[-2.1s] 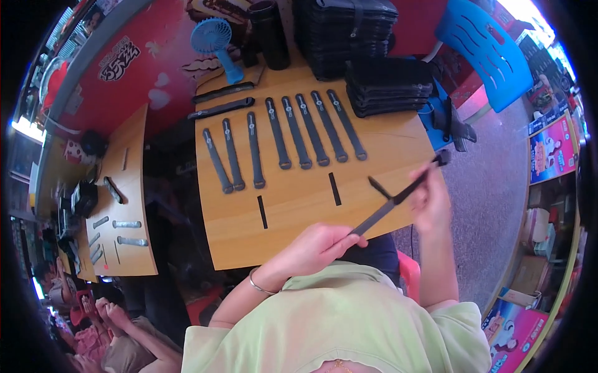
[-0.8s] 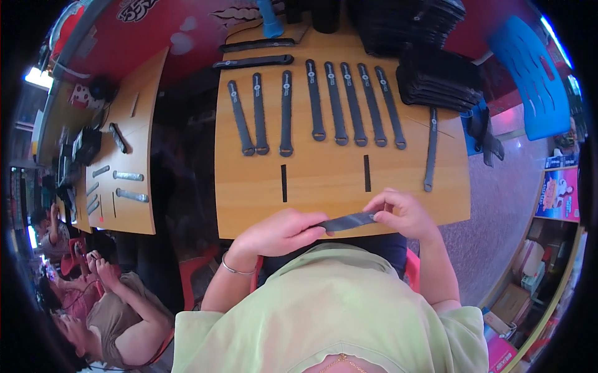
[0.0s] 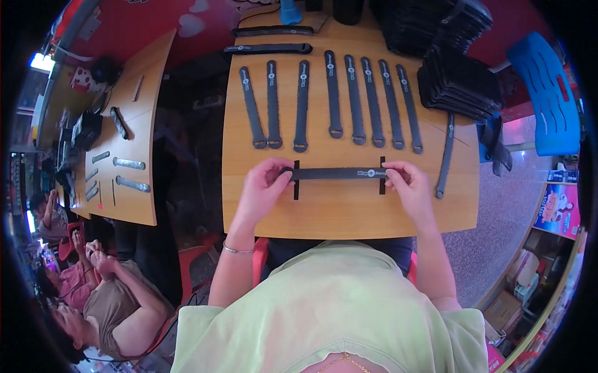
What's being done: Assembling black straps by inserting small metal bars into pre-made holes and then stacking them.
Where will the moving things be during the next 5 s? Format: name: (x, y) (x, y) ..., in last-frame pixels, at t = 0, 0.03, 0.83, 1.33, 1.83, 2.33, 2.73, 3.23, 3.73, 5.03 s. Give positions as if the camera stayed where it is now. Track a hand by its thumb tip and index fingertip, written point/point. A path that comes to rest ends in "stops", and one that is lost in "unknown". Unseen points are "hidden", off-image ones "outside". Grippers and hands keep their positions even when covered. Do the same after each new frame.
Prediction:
black strap with white logo: (337, 173) (337, 172) (339, 163) stops
black strap with white logo: (252, 109) (252, 109) (252, 109) (252, 109) (252, 109) (252, 109) (251, 108) (211, 142) (339, 197) (337, 168)
left hand: (293, 173)/(295, 164) (293, 171)/(294, 162) (295, 161)/(288, 159) (294, 160)/(285, 155) (295, 160)/(283, 151) (296, 161)/(283, 150) (261, 132)/(238, 124) (222, 147)/(215, 146) (295, 207)/(296, 200) (289, 169)/(288, 165)
right hand: (390, 171)/(386, 163) (390, 169)/(387, 162) (390, 158)/(397, 158) (389, 158)/(396, 157) (389, 157)/(395, 158) (386, 160)/(394, 159) (392, 156)/(400, 154) (395, 158)/(400, 153) (360, 194)/(360, 157) (395, 168)/(391, 158)

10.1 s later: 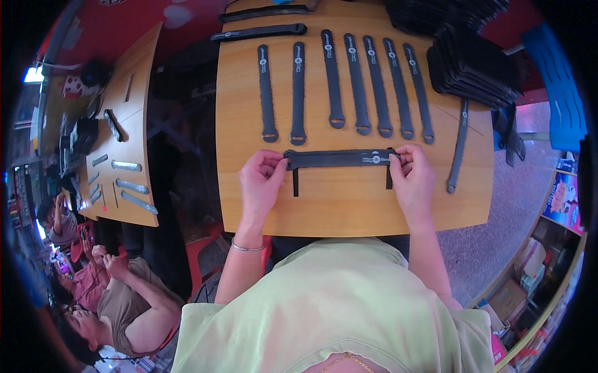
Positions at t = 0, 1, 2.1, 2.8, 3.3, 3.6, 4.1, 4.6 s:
black strap with white logo: (266, 93) (266, 93) (259, 111) (225, 134) (175, 179) (165, 202) (315, 212) (344, 182)
black strap with white logo: (298, 93) (298, 93) (298, 93) (251, 91) (251, 73) (247, 85) stops
left hand: (287, 159)/(284, 156) (376, 202)/(375, 165) (234, 141)/(225, 137) (221, 160)/(217, 154) (167, 198)/(166, 196) (159, 242)/(154, 236) (275, 218)/(275, 210) (287, 189)/(293, 181)
right hand: (395, 155)/(402, 151) (397, 153)/(404, 148) (400, 157)/(406, 148) (332, 131)/(326, 108) (276, 109)/(270, 92) (275, 114)/(270, 90) (392, 196)/(361, 184) (405, 173)/(401, 166)

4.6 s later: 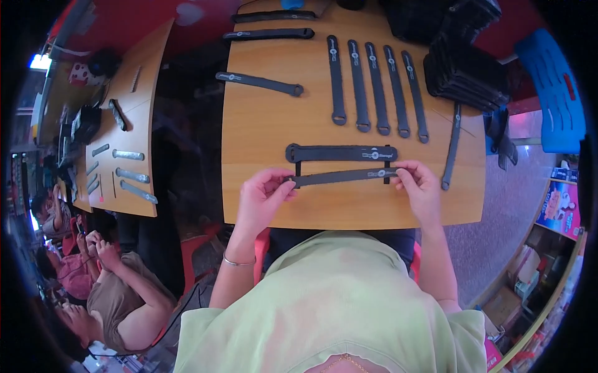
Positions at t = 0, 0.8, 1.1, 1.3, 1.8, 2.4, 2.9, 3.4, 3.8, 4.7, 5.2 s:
black strap with white logo: (344, 175) (343, 162) (342, 160) stops
black strap with white logo: (260, 82) (260, 82) (260, 82) (260, 82) (260, 82) (260, 82) (260, 82) (260, 82) (260, 82) (257, 83) (253, 118)
left hand: (290, 181)/(295, 173) (290, 160)/(286, 159) (290, 158)/(286, 157) (290, 157)/(286, 158) (291, 156)/(287, 157) (290, 155)/(286, 156) (290, 156)/(286, 157) (291, 156)/(286, 157) (290, 157)/(287, 157) (278, 97)/(288, 77) (259, 114)/(259, 95)
right hand: (401, 169)/(398, 163) (400, 161)/(407, 157) (399, 160)/(406, 157) (399, 159)/(407, 157) (399, 158)/(407, 156) (396, 158)/(404, 157) (396, 155)/(404, 156) (395, 156)/(404, 157) (395, 156)/(404, 156) (407, 151)/(404, 153) (405, 151)/(403, 152)

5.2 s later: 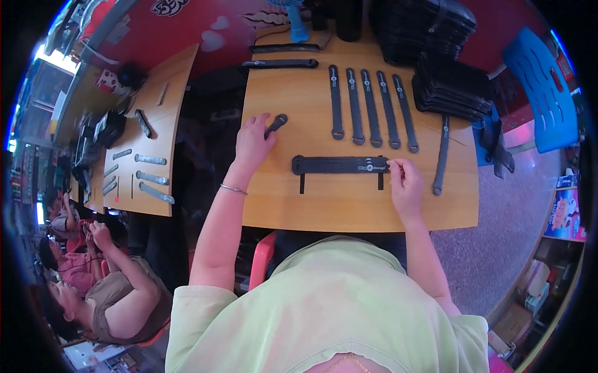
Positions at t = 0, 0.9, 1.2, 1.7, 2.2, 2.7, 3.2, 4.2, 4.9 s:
black strap with white logo: (265, 135) (321, 192) (340, 191) (341, 177) stops
left hand: (271, 132)/(272, 116) (285, 178)/(284, 173) (298, 187)/(299, 182) (296, 173)/(295, 171) stops
right hand: (396, 160)/(395, 161) (359, 202)/(353, 197) (385, 192)/(382, 185) (391, 176)/(394, 169) (388, 173)/(396, 170) stops

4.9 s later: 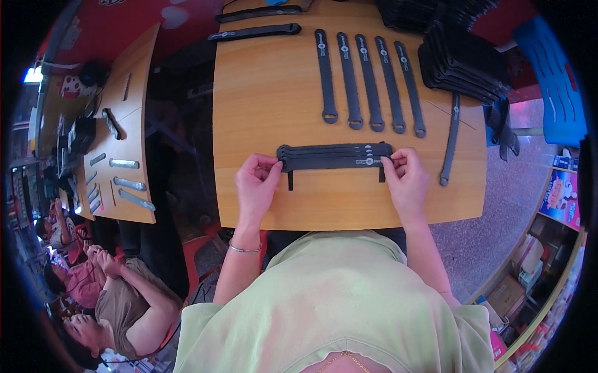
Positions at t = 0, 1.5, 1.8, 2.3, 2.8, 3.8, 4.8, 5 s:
black strap with white logo: (326, 76) (319, 75) (316, 85) (303, 107) (348, 191) (335, 168) stops
right hand: (387, 157)/(398, 156) (406, 157)/(414, 148) (403, 157)/(411, 149) (389, 168)/(400, 139) (400, 181)/(399, 171) (394, 164)/(401, 160) (391, 161)/(402, 162) (391, 160)/(402, 162)

